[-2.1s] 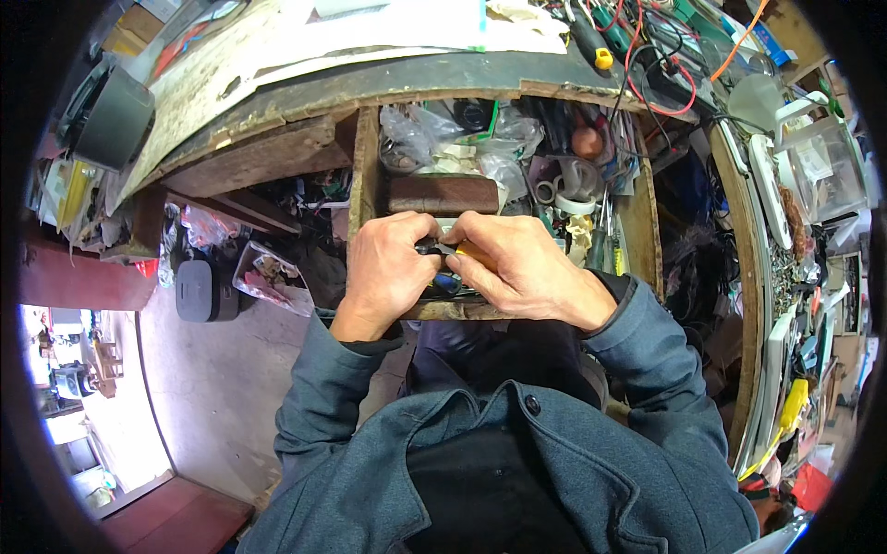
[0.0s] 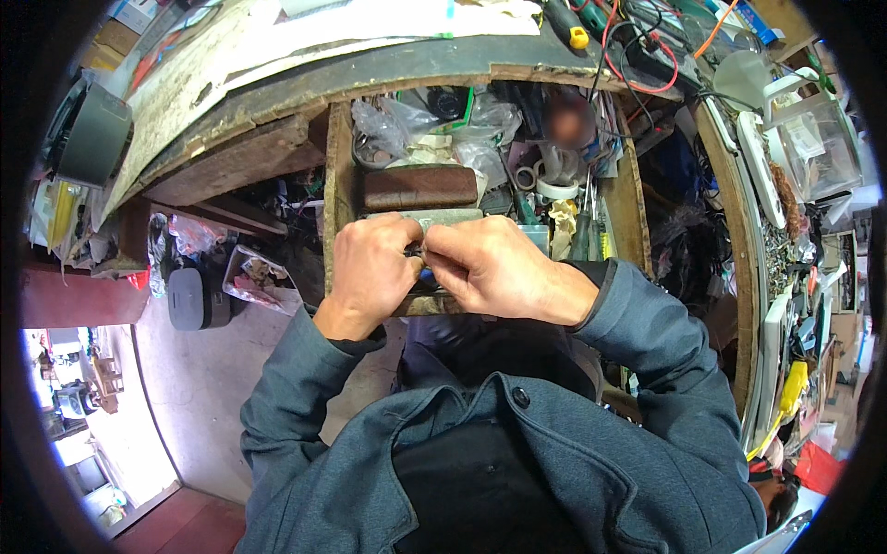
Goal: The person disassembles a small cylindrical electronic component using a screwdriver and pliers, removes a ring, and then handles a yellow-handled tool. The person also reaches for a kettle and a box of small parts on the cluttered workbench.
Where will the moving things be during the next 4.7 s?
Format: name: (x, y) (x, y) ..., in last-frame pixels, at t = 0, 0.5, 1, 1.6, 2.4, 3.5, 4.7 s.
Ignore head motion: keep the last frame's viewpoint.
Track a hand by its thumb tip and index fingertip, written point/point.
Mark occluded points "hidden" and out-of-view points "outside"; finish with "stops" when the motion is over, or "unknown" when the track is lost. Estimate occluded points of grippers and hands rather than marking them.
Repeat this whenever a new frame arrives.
black wristwatch: (413, 249) (412, 250) (412, 245) (410, 248) (410, 247) (390, 228) (395, 227)
left hand: (414, 255)/(415, 240) (413, 256)/(417, 239) (416, 252)/(416, 234) (412, 253)/(412, 237) (411, 250)/(407, 238) (416, 232)/(413, 203) (429, 238)/(419, 187)
right hand: (437, 268)/(444, 257) (444, 276)/(447, 264) (437, 266)/(446, 251) (436, 268)/(444, 252) (434, 257)/(441, 251) (426, 239)/(442, 220) (427, 248)/(437, 218)

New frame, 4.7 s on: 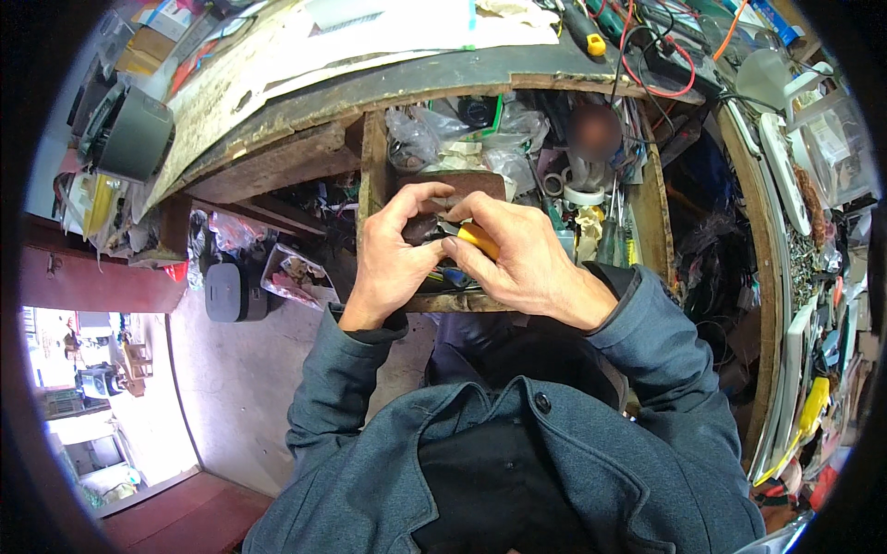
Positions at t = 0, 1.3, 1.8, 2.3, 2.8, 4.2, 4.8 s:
black wristwatch: (424, 229) (430, 206) (428, 206) (428, 208) (429, 204) (427, 209) (422, 210)
yellow-handled utility knife: (475, 238) (478, 220) (476, 220) (474, 218) (480, 217) (486, 216) (489, 215)
left hand: (457, 240)/(447, 191) (447, 223)/(429, 176) (447, 222)/(428, 173) (448, 226)/(423, 168) (449, 219)/(432, 173) (426, 202)/(433, 191) (414, 211)/(430, 186)
right hand: (452, 249)/(463, 221) (463, 227)/(472, 201) (465, 228)/(471, 200) (467, 228)/(471, 199) (464, 225)/(471, 196) (456, 236)/(460, 210) (467, 224)/(474, 200)

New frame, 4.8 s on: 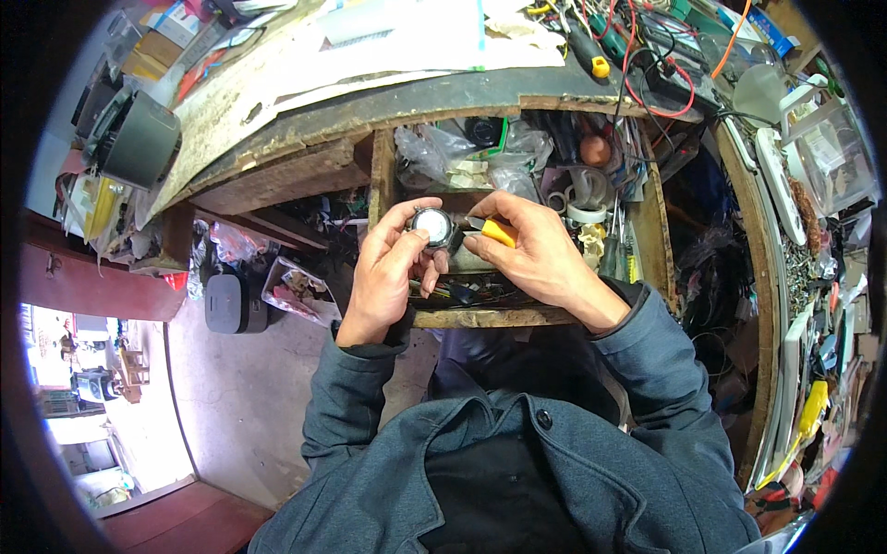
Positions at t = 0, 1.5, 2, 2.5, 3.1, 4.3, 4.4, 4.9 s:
black wristwatch: (431, 227) (436, 224) (435, 221) (438, 227) (455, 233) (436, 227) stops
yellow-handled utility knife: (496, 233) (484, 241) (481, 238) (475, 241) (499, 228) (498, 242) (497, 242) (522, 189)
round metal watch case back: (431, 226) (437, 223) (436, 221) (437, 223) (458, 233) (459, 255) (458, 255) (474, 194)
left hand: (423, 229)/(439, 204) (446, 240)/(444, 206) (445, 237)/(441, 202) (428, 223)/(447, 209) (455, 245)/(464, 210) (426, 237)/(444, 207) stops
right hand: (474, 241)/(481, 218) (469, 249)/(477, 231) (469, 245)/(477, 230) (469, 246)/(474, 221) (473, 240)/(473, 214) (479, 263)/(473, 242) (478, 264)/(472, 243) (493, 197)/(497, 182)

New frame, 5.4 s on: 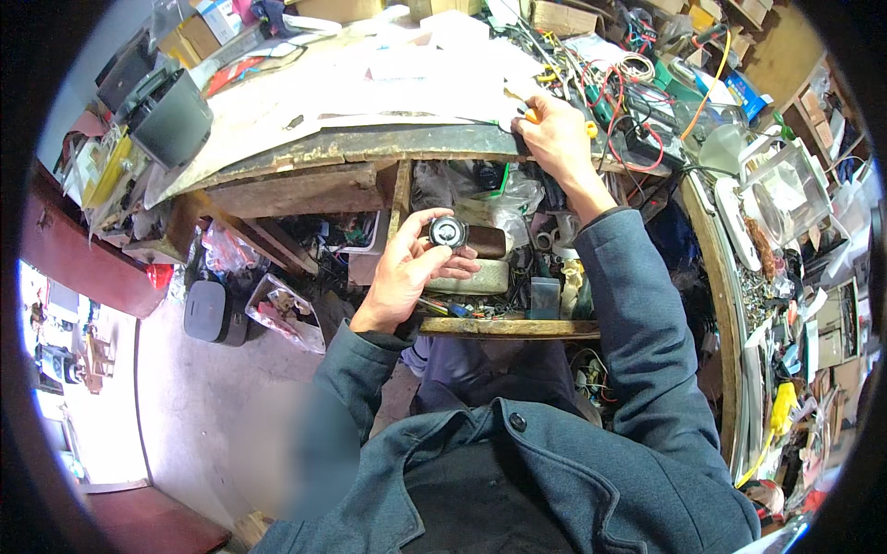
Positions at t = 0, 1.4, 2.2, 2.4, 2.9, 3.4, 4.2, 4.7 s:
black wristwatch: (446, 233) (437, 232) (440, 238) (446, 238) (454, 248) (456, 251) (459, 258) (460, 259)
yellow-handled utility knife: (531, 114) (552, 125) stops
dark metal tweezers: hidden hidden (480, 292) (513, 265) (497, 203) (496, 210) stops
white plastic spacer ring: (446, 233) (437, 232) (440, 237) (446, 237) (454, 247) (456, 250) (459, 257) (460, 257)
left hand: (448, 245)/(451, 213) (444, 246)/(444, 215) (449, 253)/(448, 219) (453, 255)/(453, 221) (460, 262)/(464, 232) (461, 267)/(466, 235) (463, 273)/(471, 244) (462, 272)/(471, 243)
right hand: (518, 116)/(526, 104) (534, 257)/(525, 248) (476, 276)/(477, 280) (500, 235)/(495, 235) (482, 217)/(479, 206) (477, 228)/(476, 217) stops

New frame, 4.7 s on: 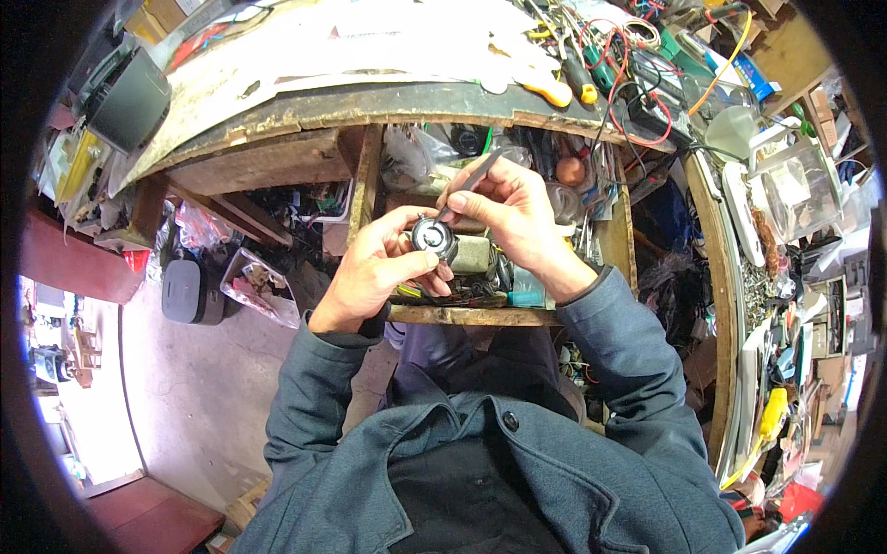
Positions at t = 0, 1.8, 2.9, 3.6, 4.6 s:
dark metal tweezers: (470, 181) (507, 158) (479, 186) (472, 195) (466, 208)
white plastic spacer ring: (432, 237) (459, 200) (434, 235) (430, 236) (423, 235)
right hand: (452, 200)/(451, 191) (489, 165)/(490, 154) (457, 204)/(457, 193) (449, 213)/(453, 202) (444, 220)/(447, 209)

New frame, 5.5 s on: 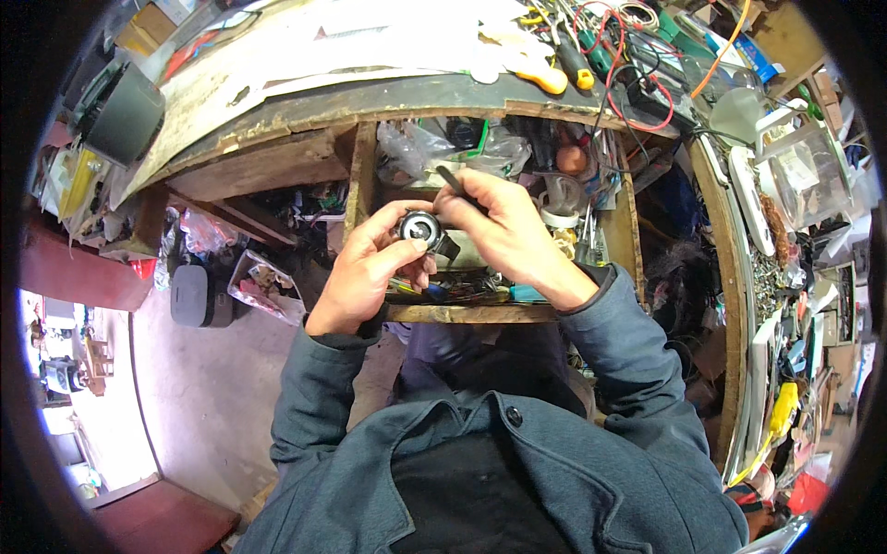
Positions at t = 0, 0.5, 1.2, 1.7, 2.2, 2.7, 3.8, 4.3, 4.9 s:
black wristwatch: (420, 231) (427, 230) (425, 231) (426, 234) (420, 225) (423, 218) (405, 208) stops
round metal watch case back: (485, 72) (485, 72) (485, 72) (485, 72) (487, 88) (489, 107) (432, 229) stops
dark metal tweezers: (460, 190) (452, 192) (454, 202) (453, 197) (493, 71) hidden hidden hidden hidden
white plastic spacer ring: (419, 230) (425, 230) (424, 230) (425, 234) (419, 223) (423, 218) (405, 208) stops
left hand: (422, 240)/(434, 210) (408, 221)/(439, 207) (419, 235)/(439, 209) (414, 231)/(439, 211) (415, 223)/(433, 203) (413, 216)/(431, 197) (415, 222)/(418, 189) stops
right hand: (438, 206)/(442, 204) (434, 222)/(440, 213) (439, 219)/(446, 213) (435, 222)/(438, 215) (483, 85)/(493, 70) (497, 110)/(488, 98) (469, 249)/(447, 235) (453, 243)/(441, 200) (446, 245)/(432, 202)

